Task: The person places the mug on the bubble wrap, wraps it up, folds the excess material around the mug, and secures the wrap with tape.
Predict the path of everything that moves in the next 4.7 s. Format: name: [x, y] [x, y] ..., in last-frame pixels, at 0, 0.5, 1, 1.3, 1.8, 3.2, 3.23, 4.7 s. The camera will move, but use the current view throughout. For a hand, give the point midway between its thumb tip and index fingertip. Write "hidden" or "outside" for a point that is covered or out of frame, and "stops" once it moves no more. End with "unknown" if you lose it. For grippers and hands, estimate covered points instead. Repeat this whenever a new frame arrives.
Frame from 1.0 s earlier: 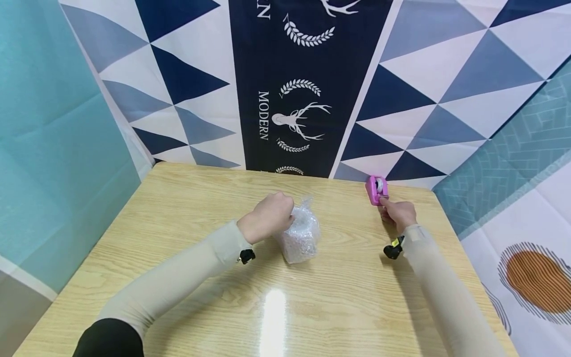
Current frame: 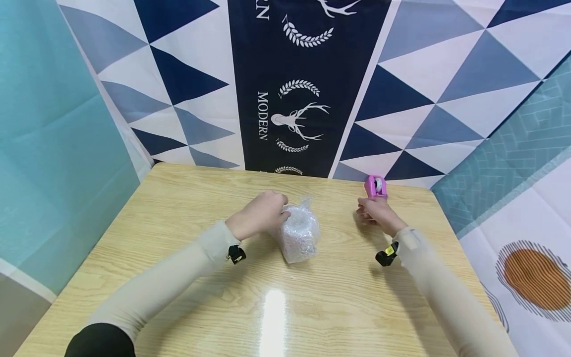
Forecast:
strip of clear tape: hidden [327, 204] [313, 198] [311, 195] [308, 197] [309, 192] [309, 192] [302, 199]
left hand: [297, 212] [299, 200] [313, 194] [311, 197] [307, 195] [302, 201] [303, 202] [306, 195]
right hand: [367, 203] [340, 199] [327, 200] [324, 202] [323, 207] [328, 193] [329, 193] [317, 199]

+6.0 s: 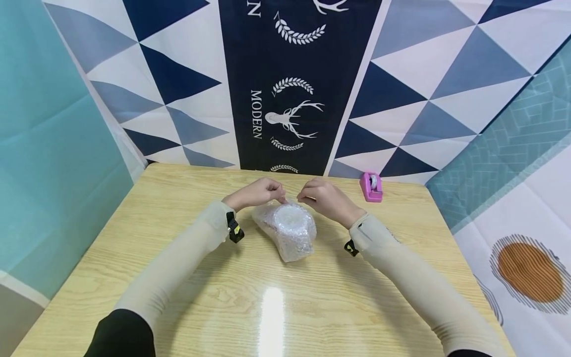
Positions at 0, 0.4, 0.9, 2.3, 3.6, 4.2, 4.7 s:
strip of clear tape: [292, 199] [290, 201] [292, 204] [299, 177] [289, 193] [288, 201] [288, 202]
left hand: [290, 198] [290, 202] [289, 205] [302, 180] [293, 202] [289, 202] [289, 203]
right hand: [308, 200] [306, 202] [311, 206] [312, 180] [302, 193] [302, 201] [303, 202]

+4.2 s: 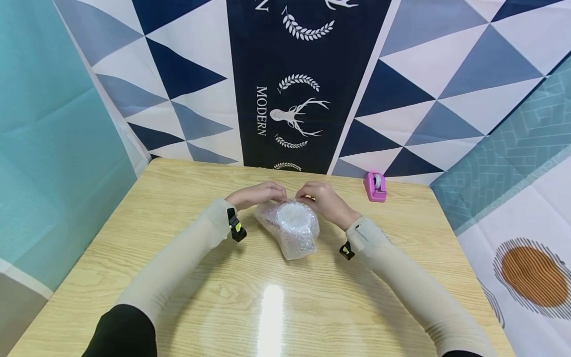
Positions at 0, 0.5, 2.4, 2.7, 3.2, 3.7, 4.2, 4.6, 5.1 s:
right hand: [306, 199] [306, 201] [303, 205] [304, 205] [307, 205] [304, 209] stops

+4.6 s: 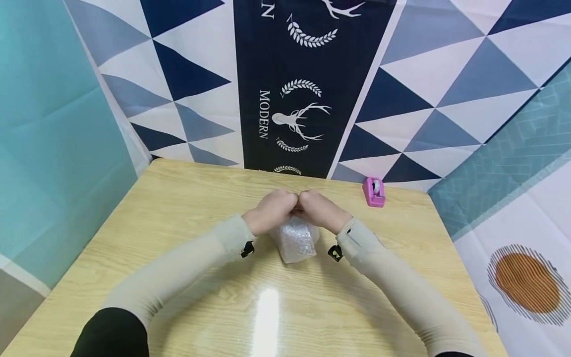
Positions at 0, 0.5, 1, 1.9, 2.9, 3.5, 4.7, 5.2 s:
left hand: [301, 210] [302, 210] [302, 210] [306, 208] [307, 220] [307, 221] [304, 217] [301, 222]
right hand: [301, 214] [302, 214] [303, 214] [304, 212] [315, 219] [313, 216] [314, 218] [318, 217]

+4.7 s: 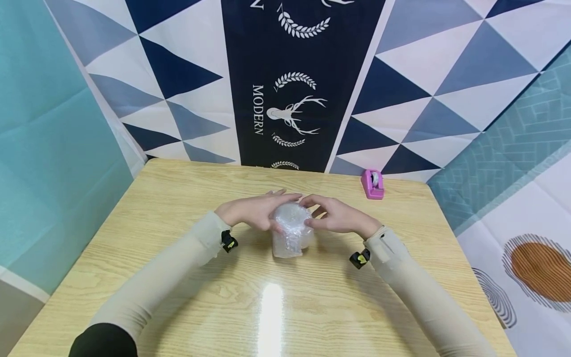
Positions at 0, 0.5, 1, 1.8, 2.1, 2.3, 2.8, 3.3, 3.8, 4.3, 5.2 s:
left hand: [301, 214] [298, 218] [296, 214] [297, 219] [298, 219] [299, 219] [297, 226] stops
right hand: [312, 215] [316, 213] [361, 200] [393, 191] [387, 188] stops

